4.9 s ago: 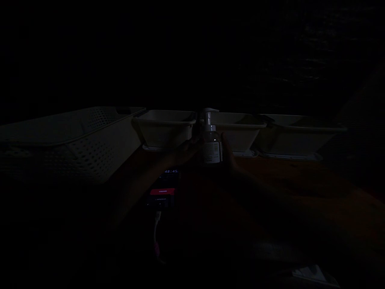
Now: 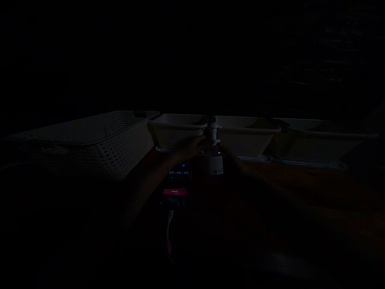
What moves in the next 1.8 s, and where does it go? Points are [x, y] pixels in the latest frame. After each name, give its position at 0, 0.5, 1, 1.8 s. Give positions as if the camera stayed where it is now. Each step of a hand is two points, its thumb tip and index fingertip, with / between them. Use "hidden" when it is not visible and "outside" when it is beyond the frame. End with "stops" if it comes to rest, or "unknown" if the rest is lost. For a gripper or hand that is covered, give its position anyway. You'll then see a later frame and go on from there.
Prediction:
right hand: [218, 141]/[206, 148] [219, 143]/[209, 147] [212, 147]/[211, 145] [209, 147]/[210, 144]

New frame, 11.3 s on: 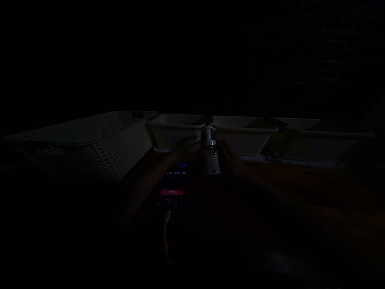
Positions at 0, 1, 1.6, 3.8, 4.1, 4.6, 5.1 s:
left hand: [214, 152]/[217, 144] [210, 138]/[212, 124] [207, 132]/[211, 127] [209, 137]/[203, 129] [207, 136]/[201, 129] [205, 128]/[203, 130] [205, 128]/[203, 128]
right hand: [217, 142]/[211, 146] [211, 144]/[207, 142] [209, 147]/[206, 143] [218, 140]/[213, 145] [202, 159]/[210, 143] stops

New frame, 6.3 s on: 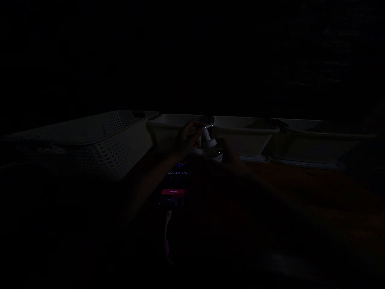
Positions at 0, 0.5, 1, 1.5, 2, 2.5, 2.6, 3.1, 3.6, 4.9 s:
left hand: [205, 127]/[204, 127] [205, 128]/[203, 127] [205, 127]/[204, 127] [211, 140]/[206, 126] [214, 145]/[207, 126] stops
right hand: [205, 159]/[210, 140] [205, 160]/[209, 139] [206, 159]/[209, 139] [207, 154]/[209, 140] [210, 149]/[208, 143] [209, 150]/[209, 143] [208, 150]/[208, 144] [209, 150]/[208, 143] [208, 150]/[209, 143] [206, 154]/[208, 141]

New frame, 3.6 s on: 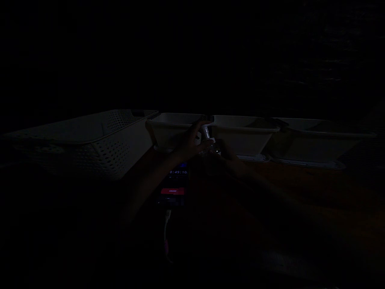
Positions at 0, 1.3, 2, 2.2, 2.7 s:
right hand: [208, 149]/[208, 142] [206, 154]/[207, 140] [204, 160]/[214, 139] [206, 160]/[212, 137] [205, 163]/[209, 140]

